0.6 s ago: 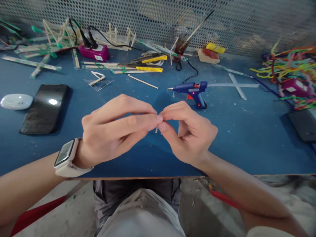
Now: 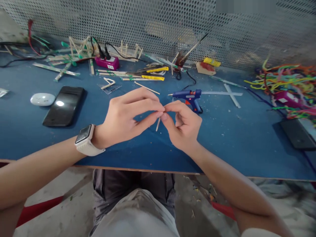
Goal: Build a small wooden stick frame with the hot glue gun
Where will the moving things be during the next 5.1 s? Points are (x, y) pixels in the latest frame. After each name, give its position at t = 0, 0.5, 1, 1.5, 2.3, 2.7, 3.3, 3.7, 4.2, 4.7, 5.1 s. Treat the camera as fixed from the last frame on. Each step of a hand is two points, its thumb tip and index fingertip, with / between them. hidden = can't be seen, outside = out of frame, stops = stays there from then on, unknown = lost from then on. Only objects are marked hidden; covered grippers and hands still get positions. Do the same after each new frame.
V-shaped wooden stick pair: (158, 124) (157, 123) (160, 128) (158, 131) (158, 128) (157, 129) (159, 127) (162, 127) (161, 130) (160, 132) (152, 130)
left hand: (159, 110)/(164, 115) (167, 102)/(164, 107) (171, 108)/(161, 109) (168, 107)/(158, 113) (162, 102)/(157, 103) (164, 104)/(160, 106) (165, 107)/(163, 106) (164, 109)/(164, 106) (167, 111)/(163, 110) (164, 109)/(163, 110) (133, 84)/(131, 82)
right hand: (161, 113)/(160, 114) (163, 109)/(161, 110) (160, 117)/(161, 121) (157, 115)/(160, 121) (151, 115)/(158, 121) (151, 115)/(160, 121) (154, 115)/(162, 117) (160, 113)/(164, 110) (157, 116)/(164, 113) (155, 115)/(163, 111) (151, 114)/(156, 108)

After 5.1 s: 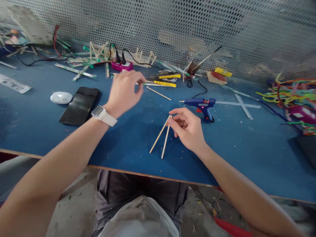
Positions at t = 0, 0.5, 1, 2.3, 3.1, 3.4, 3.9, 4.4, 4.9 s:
V-shaped wooden stick pair: (163, 136) (155, 135) stops
diamond-shaped wooden stick frame: (123, 86) (122, 85) (147, 86) (160, 112) (160, 109) (161, 108) (157, 106) (156, 103) (150, 89)
blue hot glue gun: (202, 104) (202, 104) (202, 104) (202, 104) (202, 104) (202, 104) (202, 104) (202, 104) (189, 101)
left hand: (147, 89)/(145, 87) (127, 82)/(122, 84) (142, 85)/(147, 85) (157, 114)/(162, 106) (160, 114)/(162, 107) (161, 113)/(161, 109) (158, 109)/(156, 105) (153, 107)/(154, 107) (159, 95)/(151, 97)
right hand: (165, 120)/(169, 114) (166, 120)/(166, 112) (167, 116)/(169, 106) (158, 114)/(157, 114) (159, 111)/(158, 114) (160, 109)/(160, 112) (232, 114)/(249, 120) (195, 111)/(199, 105) (180, 110)/(184, 111)

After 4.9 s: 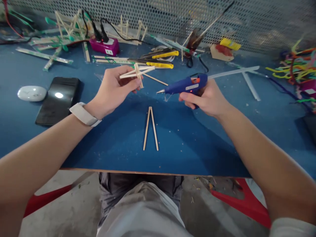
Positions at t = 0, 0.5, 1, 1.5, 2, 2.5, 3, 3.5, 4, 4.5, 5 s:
diamond-shaped wooden stick frame: (138, 73) (148, 86) (149, 88) (150, 89) (150, 89) (149, 88) (151, 122) (162, 145) (159, 141) stops
blue hot glue gun: (189, 85) (182, 102) stops
left hand: (151, 80)/(142, 84) (155, 93)/(149, 95) (159, 96)/(151, 96) (158, 93)/(150, 98) (157, 100)/(150, 98) (156, 95)/(150, 97) (156, 121)/(158, 122) (160, 139)/(164, 136) (158, 132)/(161, 136) stops
right hand: (177, 97)/(183, 97) (169, 109)/(180, 111) (169, 107)/(185, 113) (170, 107)/(184, 114) (169, 107)/(184, 114) (168, 108)/(180, 113) (169, 108)/(180, 113) (170, 107)/(180, 113) (169, 107)/(183, 113) stops

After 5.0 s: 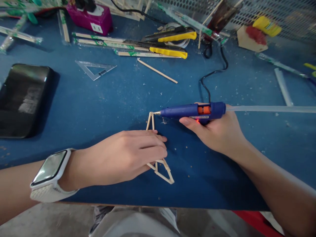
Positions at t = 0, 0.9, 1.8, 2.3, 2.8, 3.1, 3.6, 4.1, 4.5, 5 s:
V-shaped wooden stick pair: (150, 128) (150, 128) (150, 128) (150, 128) (150, 128) (150, 128) (150, 128) (148, 125) (148, 121) (141, 126)
blue hot glue gun: (196, 111) (197, 111) (196, 109) (194, 110) (215, 105) (195, 114) (191, 108) (195, 112) (206, 103) (217, 97)
left hand: (158, 157)/(162, 161) (157, 156)/(163, 160) (158, 156)/(163, 159) (158, 156)/(164, 158) (157, 155)/(164, 160) (157, 156)/(164, 161) (157, 156)/(163, 160) (157, 155)/(163, 159) (156, 152)/(162, 157) (155, 152)/(161, 153)
right hand: (176, 119)/(195, 126) (177, 119)/(197, 126) (176, 119)/(186, 123) (174, 117)/(193, 124) (192, 114)/(198, 118) (176, 120)/(189, 120) (174, 116)/(187, 115) (175, 120)/(182, 114) (186, 109)/(200, 110) (193, 109)/(216, 109)

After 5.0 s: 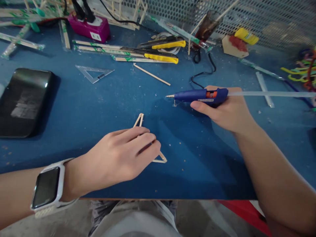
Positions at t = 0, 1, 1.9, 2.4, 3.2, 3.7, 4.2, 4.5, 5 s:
V-shaped wooden stick pair: (138, 124) (132, 140) stops
diamond-shaped wooden stick frame: (158, 156) (143, 95) (146, 105) (146, 107) (144, 110) stops
left hand: (151, 146)/(157, 148) (159, 119)/(150, 101) (149, 107)/(146, 110) (141, 107)/(147, 110) (148, 106)/(145, 109) (152, 109)/(145, 109) (150, 110)/(145, 110) (149, 109)/(145, 110) (142, 115)/(147, 108)

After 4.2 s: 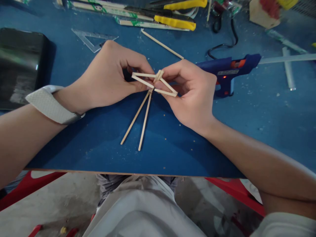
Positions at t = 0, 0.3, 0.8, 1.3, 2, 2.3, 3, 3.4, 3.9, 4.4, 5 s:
left hand: (164, 80)/(155, 86) (162, 81)/(155, 85) (152, 90)/(157, 83) (151, 94)/(156, 83) (156, 90)/(155, 82) (154, 85)/(155, 80) (155, 82)/(156, 78) (161, 77)/(156, 79) (157, 83)/(154, 79) (155, 83)/(156, 77) (151, 85)/(153, 77)

